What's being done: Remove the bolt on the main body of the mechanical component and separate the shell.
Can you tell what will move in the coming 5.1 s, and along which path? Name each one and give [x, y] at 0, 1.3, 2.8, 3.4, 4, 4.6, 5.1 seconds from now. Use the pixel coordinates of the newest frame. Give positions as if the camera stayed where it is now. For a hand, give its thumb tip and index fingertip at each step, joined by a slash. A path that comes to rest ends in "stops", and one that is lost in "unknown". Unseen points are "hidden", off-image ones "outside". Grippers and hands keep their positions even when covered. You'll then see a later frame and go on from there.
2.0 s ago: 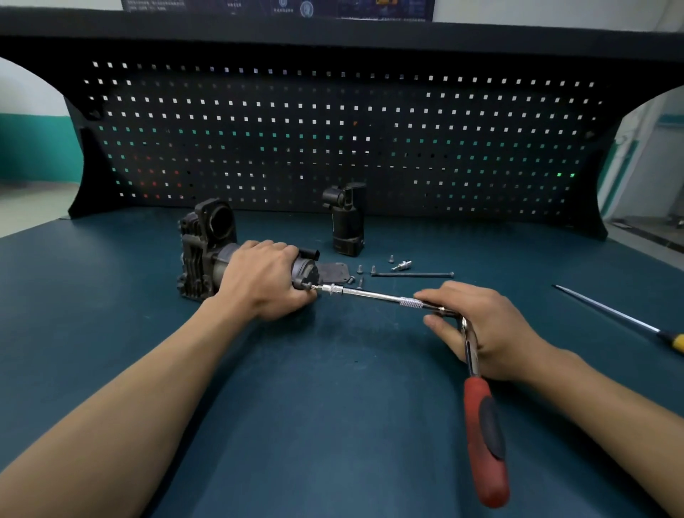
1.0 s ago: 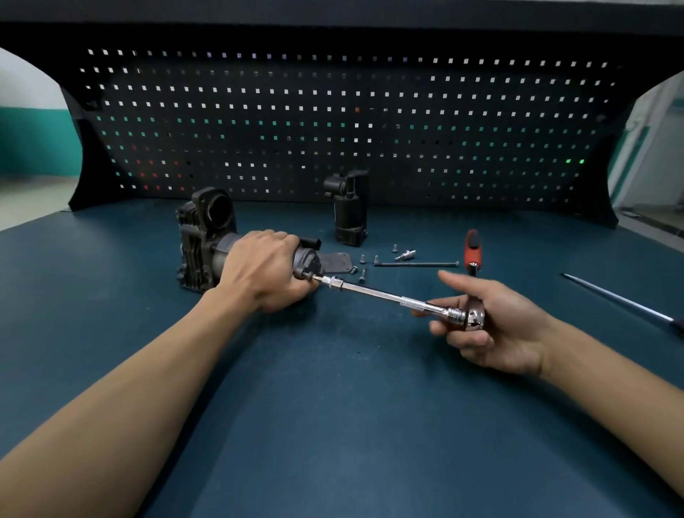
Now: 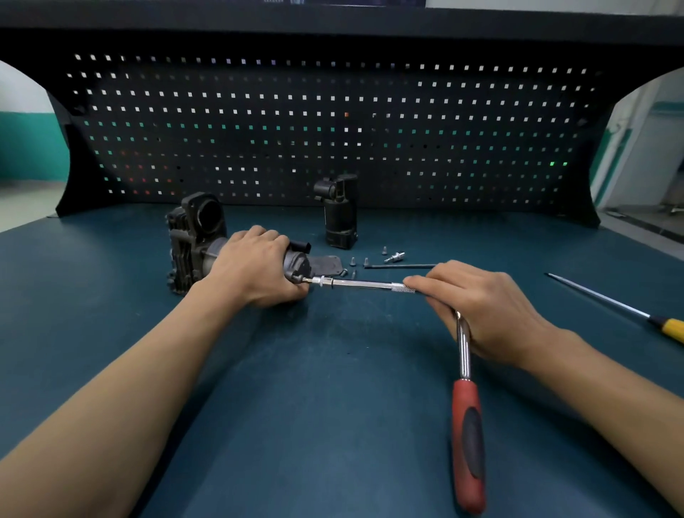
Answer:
red-handled ratchet wrench with extension: [404, 287] [428, 310] [430, 306] [423, 305] [409, 296] [425, 309] [427, 293]
right hand: [436, 293]/[411, 279] [424, 294]/[405, 313] [449, 264]/[407, 297] [416, 314]/[403, 298] [413, 289]/[406, 293] [429, 268]/[410, 308] [425, 309]/[407, 290]

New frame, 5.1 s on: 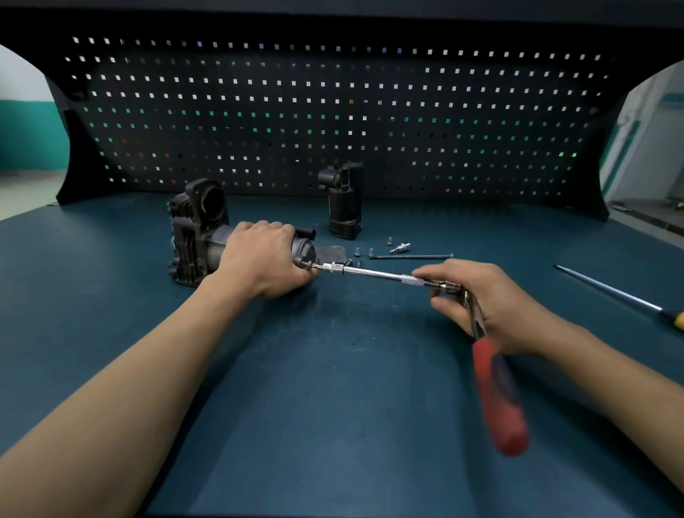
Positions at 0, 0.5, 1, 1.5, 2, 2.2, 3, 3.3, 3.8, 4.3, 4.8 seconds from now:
red-handled ratchet wrench with extension: [434, 284] [434, 288] [436, 311] [437, 310] [443, 280] [442, 284] [438, 305] [422, 299] [414, 275] [438, 298] [437, 307]
right hand: [432, 300]/[414, 280] [431, 297]/[416, 280] [440, 259]/[410, 301] [422, 299]/[412, 302] [429, 287]/[419, 272] [425, 295]/[420, 277] [431, 279]/[415, 302] [423, 308]/[418, 300] [442, 275]/[419, 274] [445, 245]/[417, 284] [428, 300]/[415, 299]

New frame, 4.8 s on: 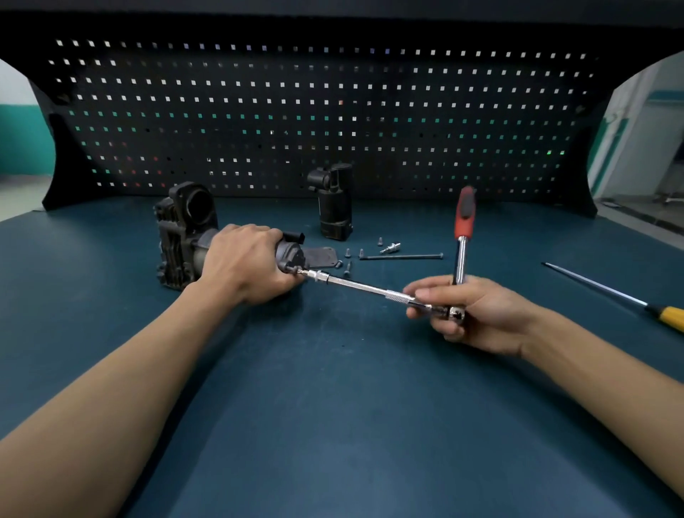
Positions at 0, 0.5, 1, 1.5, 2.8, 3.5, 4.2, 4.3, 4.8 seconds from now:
red-handled ratchet wrench with extension: [425, 308] [428, 282] [425, 308] [424, 305] [410, 273] [426, 282] [429, 288] stops
left hand: [307, 269]/[280, 255] [311, 271]/[280, 256] [307, 269]/[278, 256] [306, 269]/[279, 257] [299, 278]/[303, 266] stops
right hand: [416, 300]/[405, 299] [421, 294]/[408, 273] [432, 253]/[406, 299] [420, 270]/[407, 299] [423, 277]/[413, 276] [442, 276]/[434, 271] [441, 277]/[432, 278] stops

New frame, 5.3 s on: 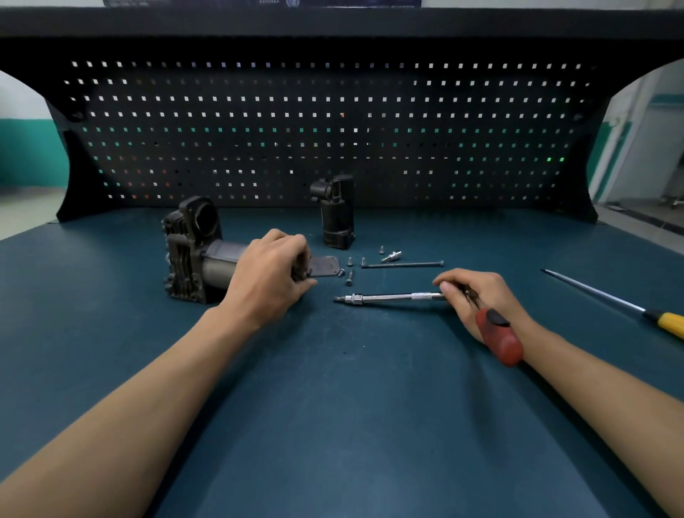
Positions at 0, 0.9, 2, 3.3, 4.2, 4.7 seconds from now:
red-handled ratchet wrench with extension: [432, 296] [447, 293] [446, 296] [491, 285] [481, 288] [481, 288]
long thin bolt: [307, 274] hidden [292, 286] [444, 259] [403, 267] [403, 267]
left hand: [315, 287]/[303, 268] [315, 305]/[307, 284] [298, 295]/[304, 288] [451, 265]/[455, 261] [269, 330]/[281, 264] [286, 320]/[285, 271]
right hand: [443, 287]/[434, 289] [455, 281]/[449, 285] [452, 285]/[448, 289] [509, 306]/[484, 277] [287, 307]/[321, 258] [270, 286]/[290, 273]

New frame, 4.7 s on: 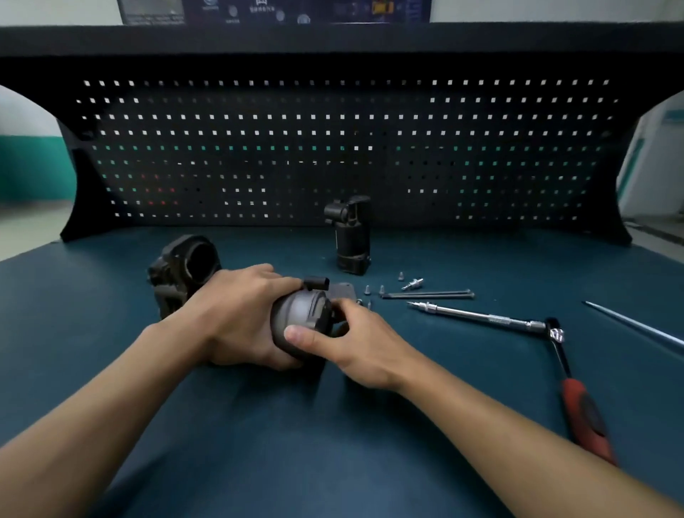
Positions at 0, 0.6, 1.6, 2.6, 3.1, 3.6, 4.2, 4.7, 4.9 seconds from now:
compressor body with gray motor housing: [219, 294] [232, 307] [235, 306] [233, 310] [233, 313] [235, 315] [228, 312] [234, 315] [234, 312]
round metal end cap: [318, 320] [337, 344] [334, 354] [334, 352] [335, 352] [330, 351] [344, 348] [424, 310] [431, 316]
left hand: [304, 366]/[302, 306] [319, 390]/[313, 322] [315, 403]/[321, 321] [325, 398]/[321, 320] [323, 407]/[310, 330] [316, 407]/[309, 329] [324, 395]/[309, 327] stops
right hand: [288, 331]/[308, 308] [306, 350]/[307, 317] [312, 361]/[317, 333] [314, 358]/[324, 330] [305, 350]/[315, 315] [304, 363]/[320, 313] [329, 362]/[342, 325] [399, 322]/[435, 281] [367, 284]/[392, 255]

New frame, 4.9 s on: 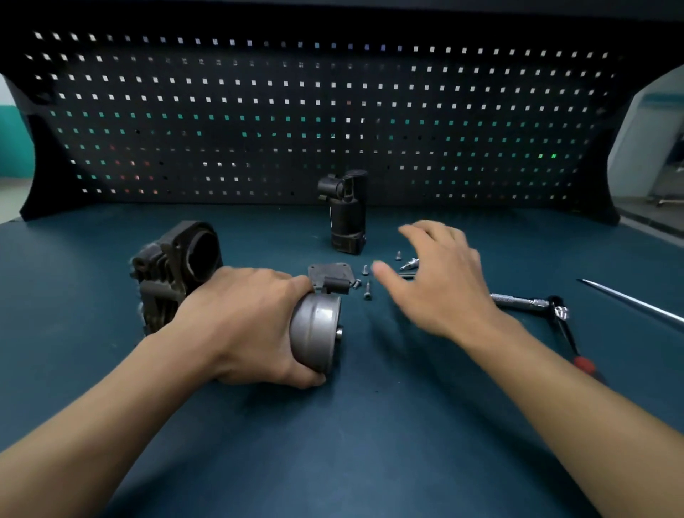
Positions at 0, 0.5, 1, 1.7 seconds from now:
round metal end cap: [441, 296] [463, 314] stops
black motor insert with connector: [337, 285] [328, 305] [333, 329] [333, 313]
left hand: [328, 379]/[304, 310] [317, 390]/[304, 307] [304, 400]/[305, 321] [311, 383]/[302, 307]
right hand: [369, 263]/[393, 232] [305, 268]/[341, 298] [340, 278]/[351, 310] [334, 282]/[327, 290]

